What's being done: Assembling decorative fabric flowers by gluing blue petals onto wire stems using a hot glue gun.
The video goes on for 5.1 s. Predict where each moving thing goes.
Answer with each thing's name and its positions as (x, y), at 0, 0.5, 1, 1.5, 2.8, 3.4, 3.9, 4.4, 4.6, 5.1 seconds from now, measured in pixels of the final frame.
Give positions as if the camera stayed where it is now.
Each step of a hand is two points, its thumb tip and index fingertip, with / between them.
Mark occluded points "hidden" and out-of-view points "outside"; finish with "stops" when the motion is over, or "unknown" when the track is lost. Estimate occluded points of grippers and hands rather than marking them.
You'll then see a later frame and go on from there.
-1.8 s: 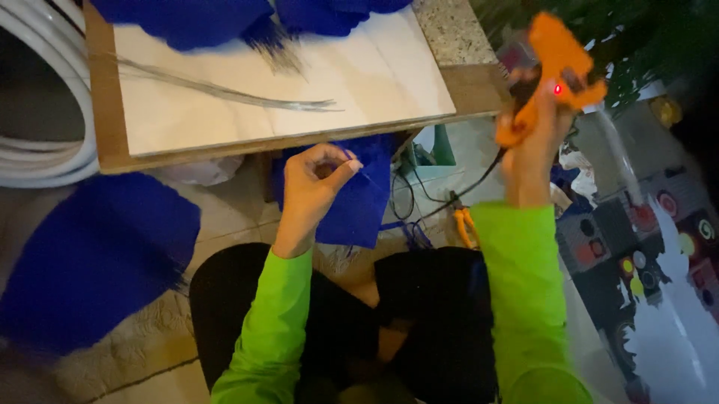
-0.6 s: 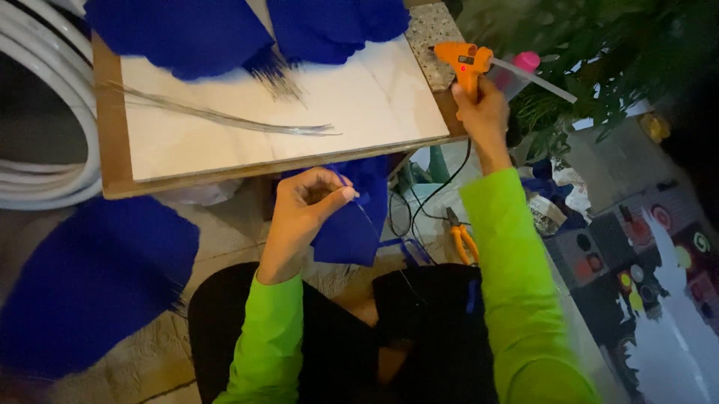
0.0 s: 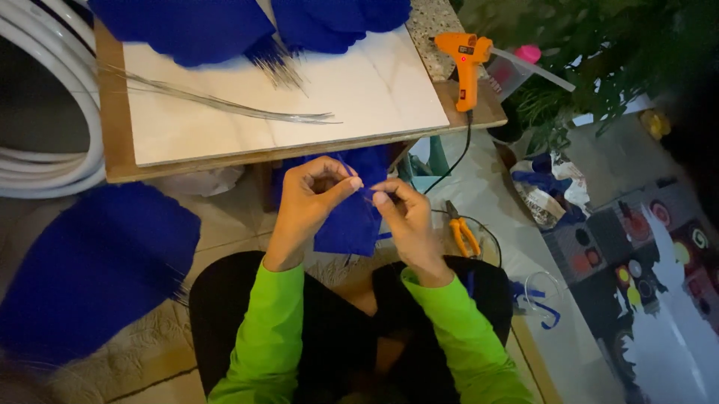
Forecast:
wire stem wrapped in blue strip: (362, 187) (369, 188) (368, 194) (370, 196) (378, 198) (378, 198) (377, 199) (374, 202) (377, 199) (378, 196)
left hand: (360, 180)/(352, 183) (365, 176)/(358, 182) (368, 184)/(358, 184) (366, 189)/(364, 185) (377, 190)/(369, 188) (377, 186)/(372, 192) (373, 181)/(379, 172) (363, 176)/(375, 176) (370, 184)/(376, 183) (374, 189)/(372, 197)
right hand: (377, 194)/(370, 195) (384, 191)/(375, 199) (383, 199)/(376, 201) (388, 200)/(378, 201) (391, 205)/(383, 208) (389, 211)/(383, 213) (386, 212)/(382, 212) (384, 210)/(381, 213) (388, 211)/(384, 214) (392, 207)/(388, 209)

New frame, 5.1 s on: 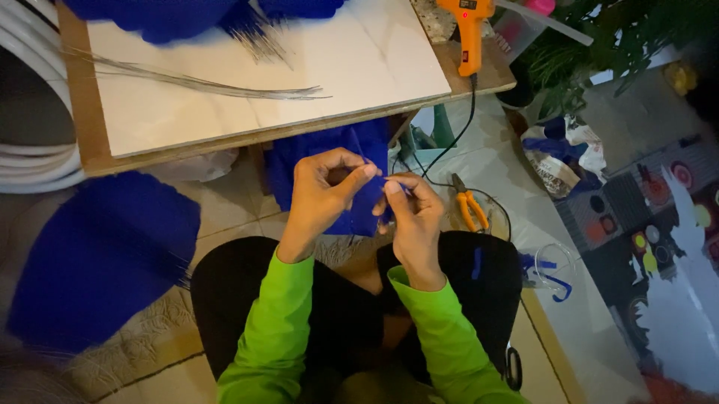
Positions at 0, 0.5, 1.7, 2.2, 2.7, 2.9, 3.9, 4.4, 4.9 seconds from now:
left hand: (369, 166)/(367, 175) (381, 162)/(373, 168) (364, 160)/(362, 168) (371, 159)/(364, 166) (376, 168)/(376, 167) (373, 166)/(370, 169) (381, 169)/(379, 167) (377, 165)/(369, 168) (381, 168)/(380, 170)
right hand: (390, 184)/(386, 187) (385, 181)/(386, 176) (378, 187)/(378, 166) (390, 178)/(383, 183) (389, 181)/(387, 183) (389, 180)/(386, 183) (390, 182)/(385, 187) (391, 181)/(384, 180) (389, 180)/(388, 179)

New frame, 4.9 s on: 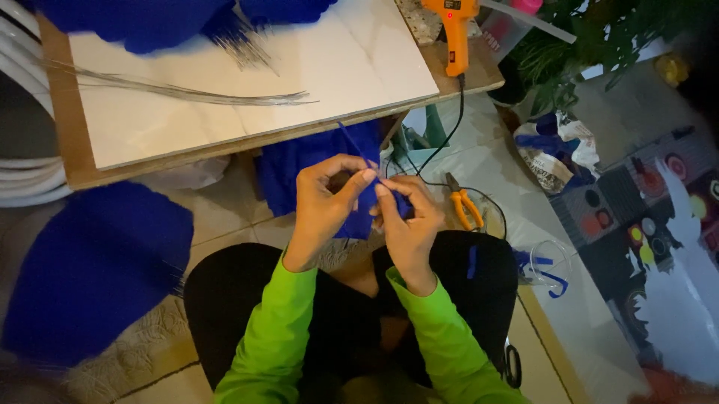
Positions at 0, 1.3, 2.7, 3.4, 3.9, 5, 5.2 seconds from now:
orange hot glue gun: (455, 20) (455, 20) (455, 20) (455, 20) (455, 20) (435, 184) (411, 199)
wire stem wrapped in blue strip: (370, 166) (365, 159) (366, 160) (363, 159) (346, 155) (308, 137) (307, 141)
left hand: (371, 171)/(370, 173) (368, 166)/(368, 172) (372, 165)/(370, 174) (368, 172)/(367, 172) (348, 156)/(343, 164) (316, 137)/(311, 147) (313, 137)/(310, 147)
right hand: (379, 183)/(378, 182) (386, 182)/(381, 183) (396, 179)/(385, 181) (382, 185)/(380, 187) (410, 153)/(402, 149) (408, 195)/(413, 200) (393, 210)/(400, 234)

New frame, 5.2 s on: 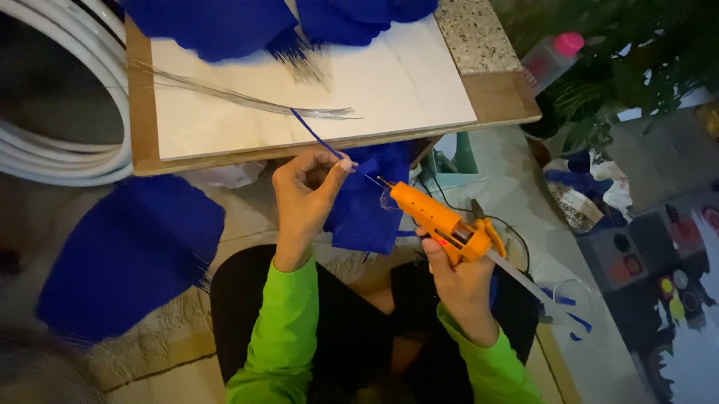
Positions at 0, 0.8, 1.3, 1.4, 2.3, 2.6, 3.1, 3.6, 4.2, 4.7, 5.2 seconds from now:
orange hot glue gun: (445, 224) (438, 224) (439, 224) (437, 223) (440, 226) (435, 227) (481, 191) (521, 60) (492, 56) stops
wire stem wrapped in blue strip: (345, 160) (351, 164) (354, 166) (354, 166) (354, 165) (353, 165) (352, 164) (352, 165) (354, 162) (361, 164) (368, 165)
left hand: (351, 157)/(347, 167) (356, 162)/(353, 174) (360, 165)/(356, 174) (360, 165)/(356, 173) (360, 164)/(356, 175) (359, 165)/(354, 175) (358, 163)/(354, 171) (358, 165)/(352, 170) (360, 165)/(355, 168) (367, 172)/(360, 174) (376, 171)/(369, 176)
right hand: (422, 233)/(427, 257) (422, 241)/(440, 233) (425, 242)/(446, 230) (425, 241)/(445, 231) (425, 239)/(447, 230) (418, 241)/(444, 230) (505, 199)/(467, 205) (509, 76)/(514, 79) (439, 153)/(432, 148) (396, 179)/(380, 178) (397, 181)/(393, 189)

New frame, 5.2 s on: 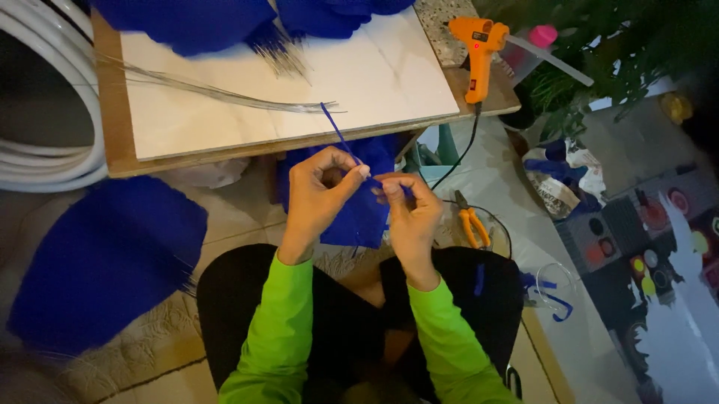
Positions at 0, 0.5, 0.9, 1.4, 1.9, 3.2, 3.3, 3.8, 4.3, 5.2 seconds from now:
wire stem wrapped in blue strip: (356, 162) (361, 162) (358, 162) (363, 164) (360, 164) (356, 168) (356, 167) (367, 166) stops
left hand: (364, 168)/(358, 173) (372, 175)/(368, 163) (369, 167)/(358, 171) (370, 174)/(370, 165) (376, 172)/(367, 174) (357, 160)/(350, 170) (358, 160)/(351, 166) (381, 188)/(387, 176) (384, 185)/(377, 193) (388, 188)/(385, 192)
right hand: (386, 177)/(382, 186) (396, 181)/(386, 192) (389, 183)/(381, 192) (397, 182)/(386, 190) (389, 185)/(385, 193) (389, 203)/(384, 206) (391, 203)/(389, 205) (395, 202)/(392, 206) (398, 199)/(391, 201) (401, 201)/(394, 201)

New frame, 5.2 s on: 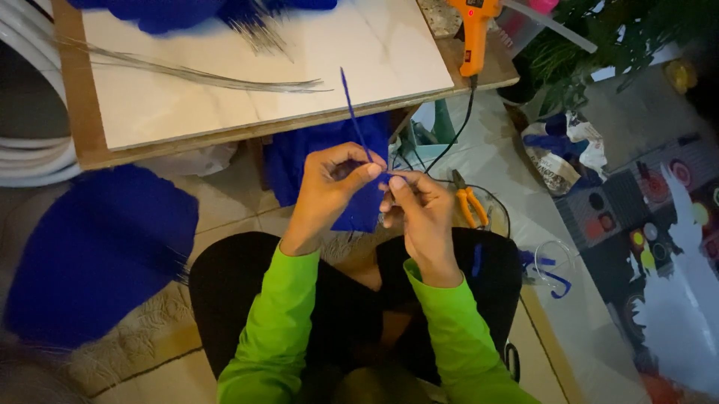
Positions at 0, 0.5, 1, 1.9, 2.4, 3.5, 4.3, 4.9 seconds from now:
wire stem wrapped in blue strip: (363, 140) (359, 137) (369, 130) (351, 150) (348, 154) (355, 135) stops
left hand: (382, 167)/(379, 172) (379, 161)/(367, 169) (346, 138)/(352, 120) (342, 134)/(340, 129) (328, 130)/(322, 119) (373, 164)/(369, 170) (372, 175)/(370, 170) (369, 159)/(364, 166)
right hand: (396, 181)/(389, 181) (391, 177)/(387, 179) (394, 183)/(392, 185) (387, 189)/(388, 188) (385, 195)/(387, 194) (391, 176)/(388, 176) (383, 189)/(381, 189) (384, 174)/(383, 179)

